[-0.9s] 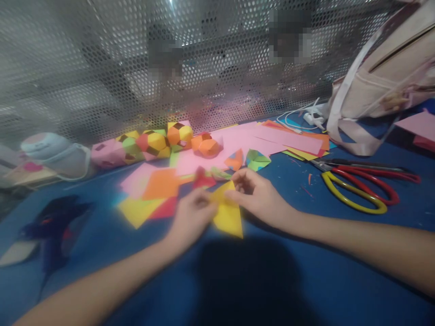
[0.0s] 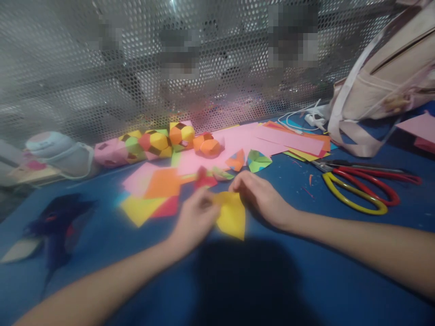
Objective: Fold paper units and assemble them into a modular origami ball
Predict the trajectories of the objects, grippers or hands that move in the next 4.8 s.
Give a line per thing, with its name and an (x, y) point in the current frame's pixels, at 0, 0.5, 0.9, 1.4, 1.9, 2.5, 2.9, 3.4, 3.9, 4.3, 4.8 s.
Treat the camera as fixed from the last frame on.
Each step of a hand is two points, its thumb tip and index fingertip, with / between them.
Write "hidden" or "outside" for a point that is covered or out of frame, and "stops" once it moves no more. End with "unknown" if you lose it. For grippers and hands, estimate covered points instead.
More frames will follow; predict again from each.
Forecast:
yellow origami paper unit: (230, 214) (231, 218) (233, 219) (235, 221) (233, 225) (229, 210) (231, 209) (233, 220) stops
left hand: (218, 207)/(211, 209) (219, 206)/(213, 210) (221, 204)/(213, 210) (225, 203)/(214, 209) (228, 204)/(222, 210) (220, 196)/(215, 203) (221, 196)/(220, 199) (225, 202)/(227, 205) (227, 204)/(232, 204) (225, 203)/(229, 209) (224, 203)/(225, 206)
right hand: (239, 175)/(235, 192) (221, 202)/(225, 201) (225, 198)/(227, 204) (226, 200)/(232, 206) (226, 198)/(228, 206) (226, 193)/(228, 202) (229, 193)/(230, 203) (228, 195)/(225, 203) (227, 197)/(229, 206) stops

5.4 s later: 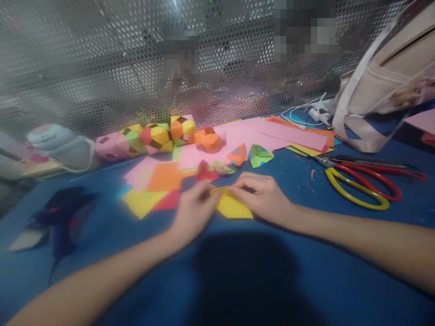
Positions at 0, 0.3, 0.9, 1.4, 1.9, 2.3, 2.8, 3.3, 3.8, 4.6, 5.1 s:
yellow origami paper unit: (232, 206) (230, 199) (229, 188) (225, 203) (226, 196) (225, 202) (226, 203) (227, 205) stops
left hand: (219, 192)/(217, 197) (217, 190)/(213, 197) (221, 193)/(212, 192) (227, 197)/(226, 199) (226, 196)/(226, 197) (224, 196)/(225, 198) (224, 196)/(223, 202) (222, 195)/(223, 202) (219, 190)/(222, 197) (217, 190)/(228, 189) (220, 194)/(226, 190)
right hand: (231, 188)/(231, 197) (232, 184)/(232, 195) (237, 182)/(237, 182) (233, 191)/(237, 195) (235, 171)/(234, 188) (224, 192)/(225, 194) (226, 189)/(228, 195) stops

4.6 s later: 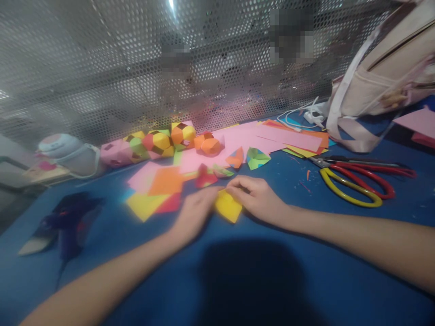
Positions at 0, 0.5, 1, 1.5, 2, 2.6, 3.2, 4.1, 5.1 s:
yellow origami paper unit: (228, 206) (228, 207) (222, 199) (226, 204) (222, 207) (221, 206) (221, 204) (228, 189) (250, 188)
left hand: (216, 192)/(227, 191) (219, 195)/(225, 192) (219, 194)/(218, 195) (221, 198)/(222, 197) (218, 204)/(216, 202) (219, 202)/(216, 201) (221, 200)/(219, 200) (212, 189)/(211, 190) outside
right hand: (229, 188)/(228, 195) (228, 190)/(228, 197) (226, 192)/(227, 198) (226, 197)/(228, 200) (228, 198)/(230, 204) (227, 197)/(231, 203) (226, 199)/(236, 207) (234, 188)/(242, 197) (267, 180)/(271, 192)

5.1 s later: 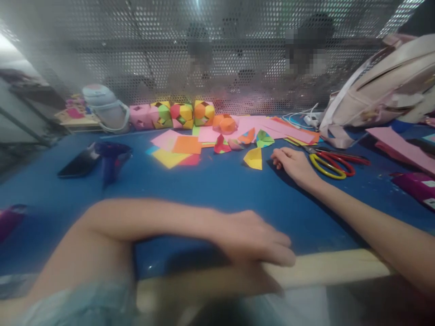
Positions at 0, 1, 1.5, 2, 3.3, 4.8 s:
left hand: (283, 305)/(272, 269) (277, 283)/(271, 280) unknown
right hand: (271, 150)/(272, 161) (197, 166)/(195, 168) (193, 163)/(197, 168) unknown

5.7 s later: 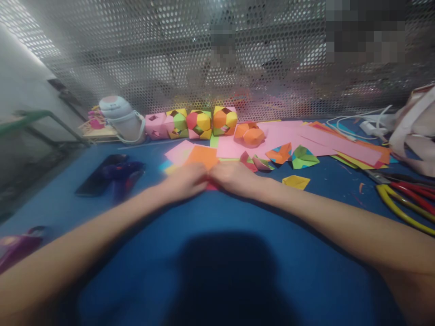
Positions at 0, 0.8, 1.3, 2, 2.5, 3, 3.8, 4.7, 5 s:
red origami paper sheet: (212, 186) (246, 191) (257, 192) (254, 204) (255, 196) (253, 219) stops
left hand: (209, 182)/(206, 184) (212, 168)/(215, 169) (241, 182)/(241, 173) (242, 193)/(242, 186) (243, 188)/(242, 186) (233, 197)/(238, 201) (231, 198)/(231, 204) stops
right hand: (213, 178)/(212, 180) (277, 191)/(268, 197) (280, 187)/(272, 167) (287, 193)/(268, 185) (269, 193)/(275, 207) (268, 208)/(261, 209) (266, 207)/(256, 209) (262, 219)/(272, 229) (264, 223)/(272, 232)

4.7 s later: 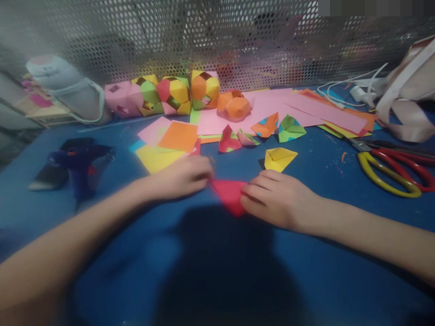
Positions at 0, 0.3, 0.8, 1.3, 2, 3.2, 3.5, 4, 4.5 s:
left hand: (207, 180)/(211, 186) (208, 179)/(209, 185) (207, 178)/(208, 183) (237, 207)/(238, 211) (227, 203)/(233, 203) (217, 192)/(228, 179) (221, 193)/(229, 184) (212, 180)/(218, 183) (210, 177)/(215, 184)
right hand: (242, 198)/(252, 206) (244, 202)/(253, 209) (247, 206)/(252, 209) (251, 212)/(255, 216) (247, 204)/(251, 211) (274, 186)/(277, 191) (253, 193)/(255, 190) (247, 195)/(247, 202) (246, 198)/(252, 206)

